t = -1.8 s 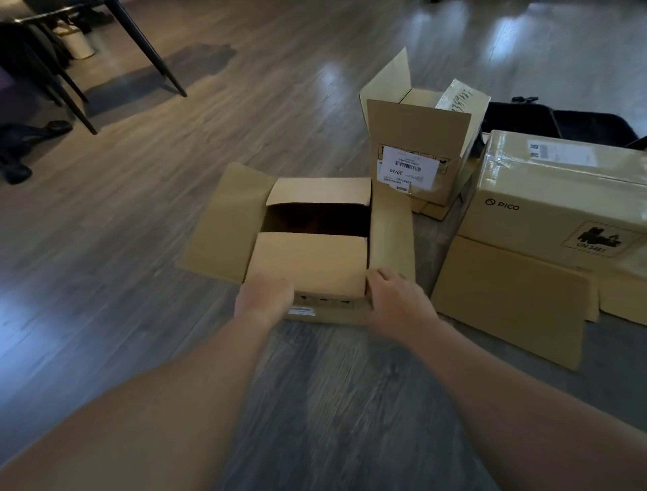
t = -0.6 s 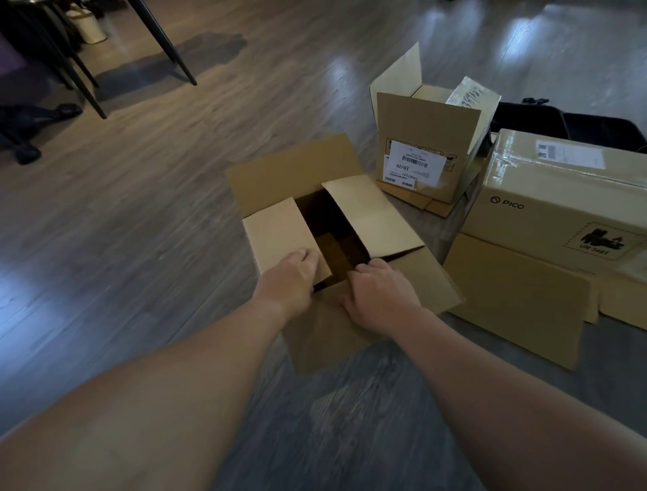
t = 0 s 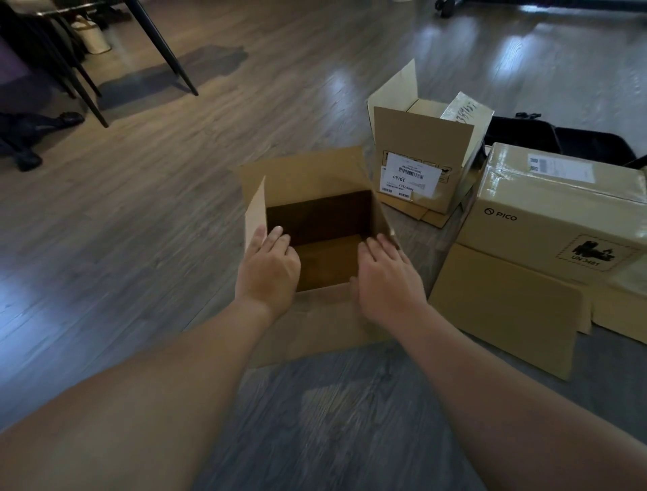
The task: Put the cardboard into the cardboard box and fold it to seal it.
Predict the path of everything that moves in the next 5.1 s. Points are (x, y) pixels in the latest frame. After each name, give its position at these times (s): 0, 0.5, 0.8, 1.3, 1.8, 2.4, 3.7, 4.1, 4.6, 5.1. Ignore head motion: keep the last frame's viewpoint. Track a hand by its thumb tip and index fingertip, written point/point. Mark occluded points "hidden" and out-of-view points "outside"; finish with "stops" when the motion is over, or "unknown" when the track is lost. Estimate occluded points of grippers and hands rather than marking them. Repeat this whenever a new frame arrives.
PICO cardboard box: (318, 253) (319, 260) (316, 264) (276, 254) (288, 259) (288, 259) (288, 259) (288, 259) (286, 254) (282, 251)
flat cardboard sheet: (505, 308) (505, 308) (505, 308) (505, 308) (509, 303) (520, 308) (281, 226) (272, 243) (273, 259) (273, 259)
left hand: (281, 263)/(284, 254) (260, 293)/(250, 294) (259, 294)/(252, 293) (358, 274)/(358, 263) (438, 313)/(434, 309) (449, 321)/(447, 316) (227, 276)/(210, 258) (220, 286)/(210, 274) (191, 274)/(177, 279) (179, 264)/(157, 254)
right hand: (358, 274)/(367, 241) (392, 281)/(400, 264) (377, 290)/(390, 266) (408, 287)/(416, 261) (550, 361)/(551, 362) (570, 364)/(579, 367) (331, 249)/(343, 246) (324, 261)/(336, 263) (357, 259)/(370, 256) (379, 242)/(392, 254)

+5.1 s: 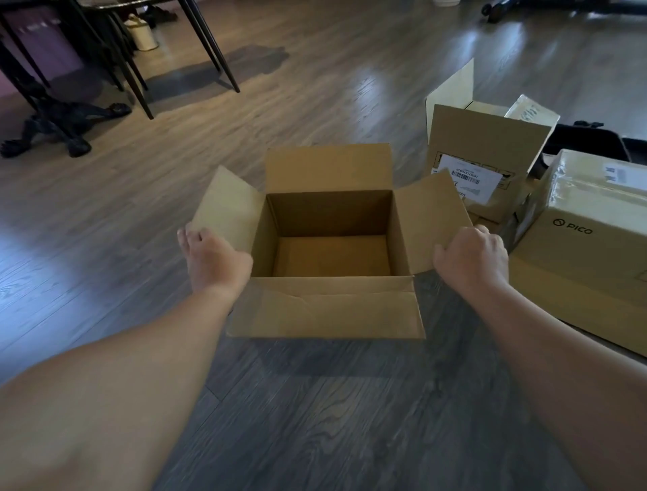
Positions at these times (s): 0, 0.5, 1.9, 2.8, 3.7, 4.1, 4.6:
PICO cardboard box: (330, 248) (325, 244) (363, 247) (418, 295) (416, 296) (416, 295) (402, 271)
left hand: (231, 253)/(209, 242) (255, 258)/(263, 241) (295, 267)/(292, 253) (356, 299)/(352, 257) (364, 266)/(344, 231) (364, 260)/(364, 238) (343, 243)/(340, 230)
right hand: (443, 245)/(458, 259) (391, 256)/(382, 244) (441, 266)/(440, 251) (528, 264)/(536, 258) (492, 294)/(510, 279) (491, 290)/(501, 286) (471, 257)/(479, 244)

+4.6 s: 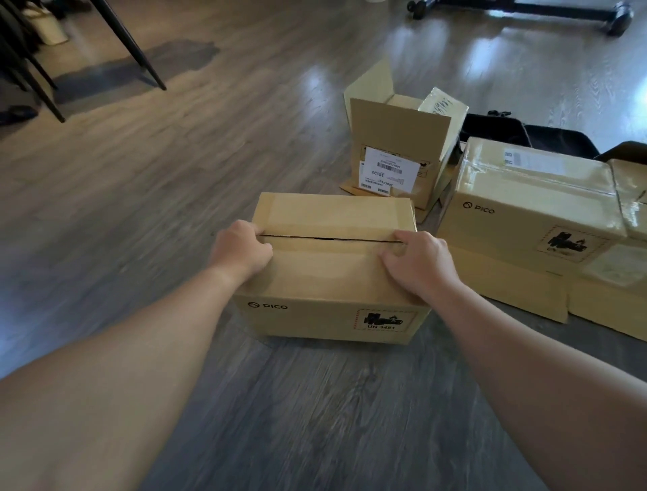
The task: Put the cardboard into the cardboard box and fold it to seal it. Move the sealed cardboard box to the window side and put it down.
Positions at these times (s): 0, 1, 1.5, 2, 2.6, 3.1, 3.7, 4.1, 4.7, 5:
PICO cardboard box: (334, 265) hidden hidden hidden hidden hidden hidden outside outside outside

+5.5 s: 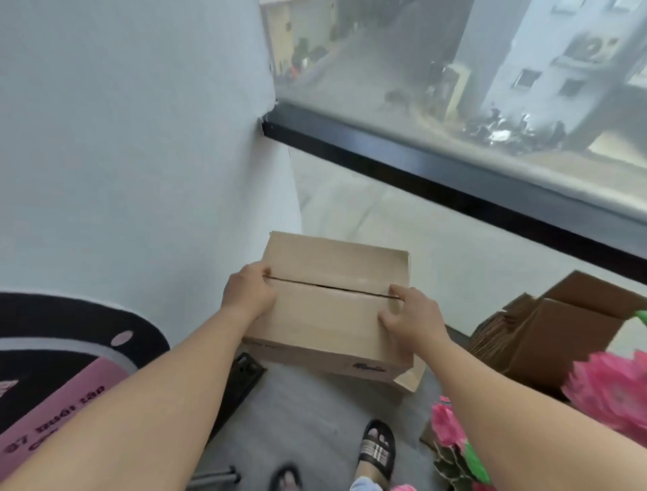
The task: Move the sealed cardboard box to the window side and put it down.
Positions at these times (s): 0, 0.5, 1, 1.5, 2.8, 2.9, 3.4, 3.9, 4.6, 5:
PICO cardboard box: (332, 302) (309, 278) (305, 283) (309, 287) hidden hidden hidden hidden hidden hidden
left hand: (267, 285)/(272, 267) (275, 267)/(276, 256) (273, 273)/(274, 264) (276, 277)/(277, 268) outside outside unknown
right hand: (381, 311)/(384, 295) (338, 296)/(346, 282) (330, 306)/(338, 289) (332, 310)/(341, 295) outside outside unknown

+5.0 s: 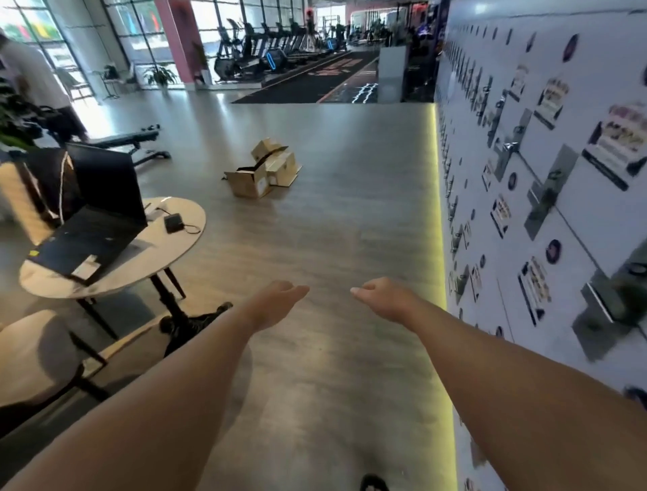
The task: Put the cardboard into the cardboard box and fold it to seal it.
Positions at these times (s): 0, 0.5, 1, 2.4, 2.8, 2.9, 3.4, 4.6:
left hand: (307, 281)/(299, 298) (316, 187)/(309, 204) (324, 139)/(320, 151) (307, 99)/(304, 107) (297, 95)/(294, 105) (292, 98)/(289, 107) (271, 112)/(270, 119) (258, 180)/(254, 181)
right hand: (352, 282)/(360, 292) (346, 186)/(351, 197) (344, 140)/(349, 150) (319, 99)/(321, 106) (307, 94)/(308, 101) (302, 95)/(304, 102) (280, 105)/(280, 110) (263, 174)/(259, 173)

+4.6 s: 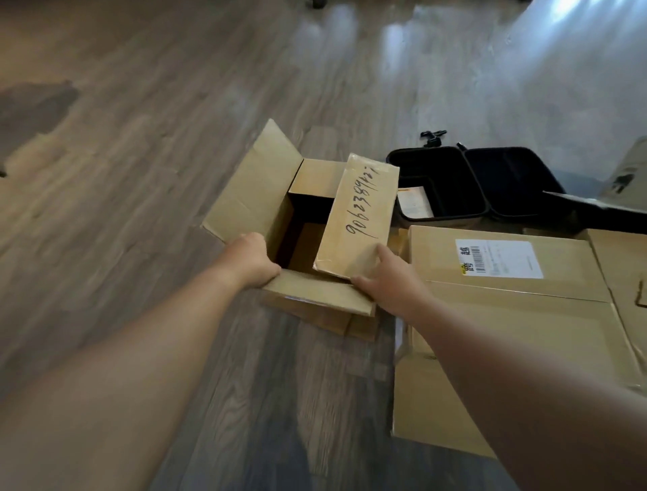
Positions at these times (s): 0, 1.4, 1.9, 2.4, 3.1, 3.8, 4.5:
cardboard box with handwritten numbers: (318, 233) (108, 338) (101, 349) (115, 330) (131, 350) (103, 369) (117, 389)
left hand: (277, 272)/(262, 260) (54, 416)/(20, 393) (29, 408)/(18, 427) (45, 402)/(42, 406) (12, 395)/(11, 395) outside (49, 443)/outside
right hand: (350, 278)/(373, 252) (150, 367)/(161, 334) (115, 393)/(139, 365) (146, 351)/(160, 307) (176, 327)/(182, 305) (167, 302)/(156, 317) (134, 406)/(139, 362)

